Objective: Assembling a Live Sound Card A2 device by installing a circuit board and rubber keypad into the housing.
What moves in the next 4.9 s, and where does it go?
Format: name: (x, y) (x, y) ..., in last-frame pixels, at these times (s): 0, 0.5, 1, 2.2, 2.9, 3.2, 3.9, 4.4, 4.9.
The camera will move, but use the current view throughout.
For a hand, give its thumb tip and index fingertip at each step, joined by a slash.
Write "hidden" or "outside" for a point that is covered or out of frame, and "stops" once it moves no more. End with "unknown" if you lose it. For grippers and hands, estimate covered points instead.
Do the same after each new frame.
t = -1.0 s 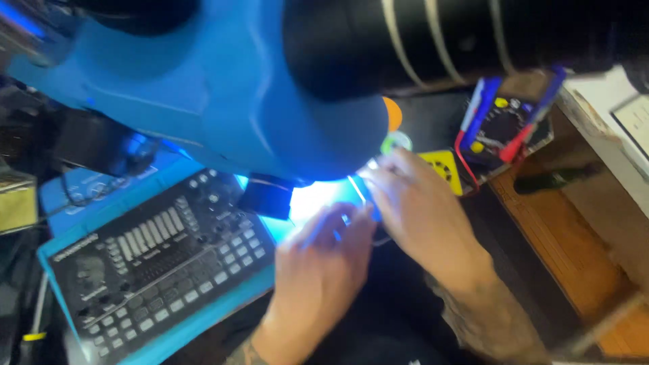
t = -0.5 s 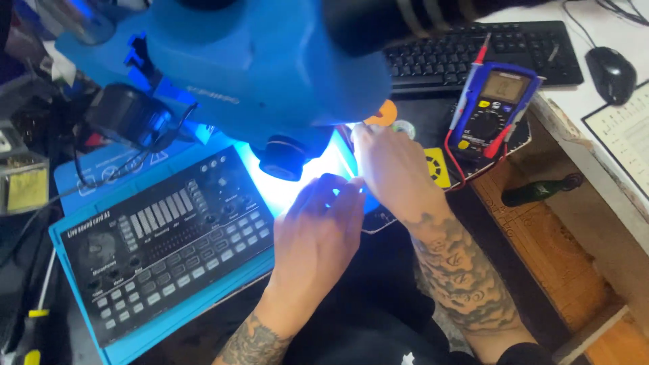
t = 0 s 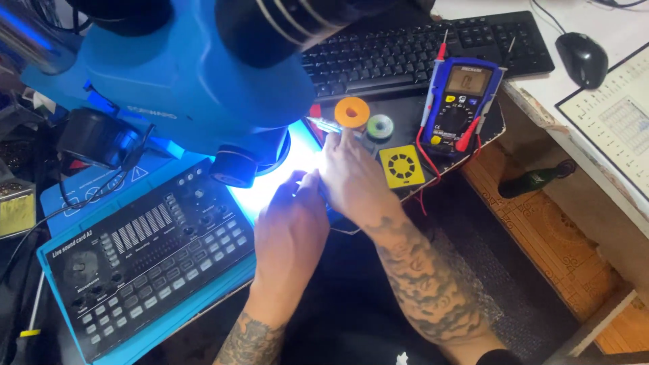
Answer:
black Live Sound Card A2 panel with keypad: (150, 259) (150, 259) (150, 259) (150, 259) (144, 265) (161, 259) (177, 255) (182, 253) (113, 279)
metal tweezers: hidden hidden hidden hidden (37, 346) (56, 343) (29, 321) (50, 359) outside
teal silicone work mat: (150, 262) (150, 262) (150, 262) (150, 262) (150, 262) (150, 262) (150, 262) (150, 262) (112, 267)
left hand: (313, 194)/(314, 172) (314, 197)/(313, 181) (271, 181)/(253, 189) (133, 309)/(107, 305) (57, 312)/(38, 310) (79, 307)/(62, 305) (50, 294)/(40, 296) (67, 307)/(49, 314) (10, 364)/(13, 361)
right hand: (324, 169)/(335, 151) (325, 171)/(337, 153) (326, 161)/(329, 147) (211, 304)/(194, 256) (232, 251)/(232, 198) (244, 259)/(239, 204) (237, 260)/(239, 205) (236, 253)/(238, 192) (197, 269)/(199, 200)

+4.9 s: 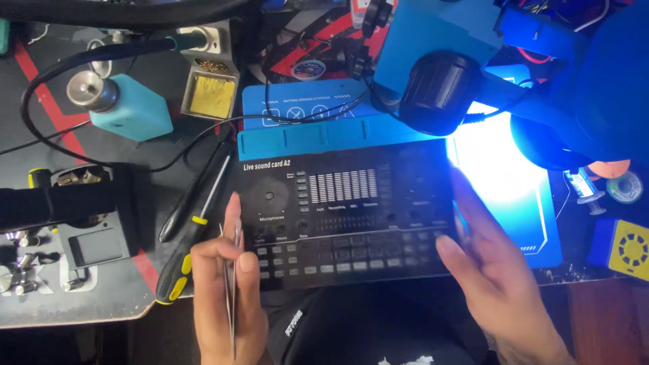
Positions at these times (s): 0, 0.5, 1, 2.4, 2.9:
black Live Sound Card A2 panel with keypad: (348, 215) (336, 220) (344, 218) (376, 217) (378, 219)
metal tweezers: (231, 294) (225, 281) (239, 266) (260, 265) (254, 281)
left hand: (244, 256)/(242, 253) (241, 244)/(235, 243) (255, 239)/(246, 230) (277, 238)/(280, 229) (273, 244)/(285, 235)
right hand: (441, 246)/(460, 172) (479, 203)/(486, 178) (463, 198)/(471, 189) (463, 247)/(482, 193) (467, 253)/(484, 195)

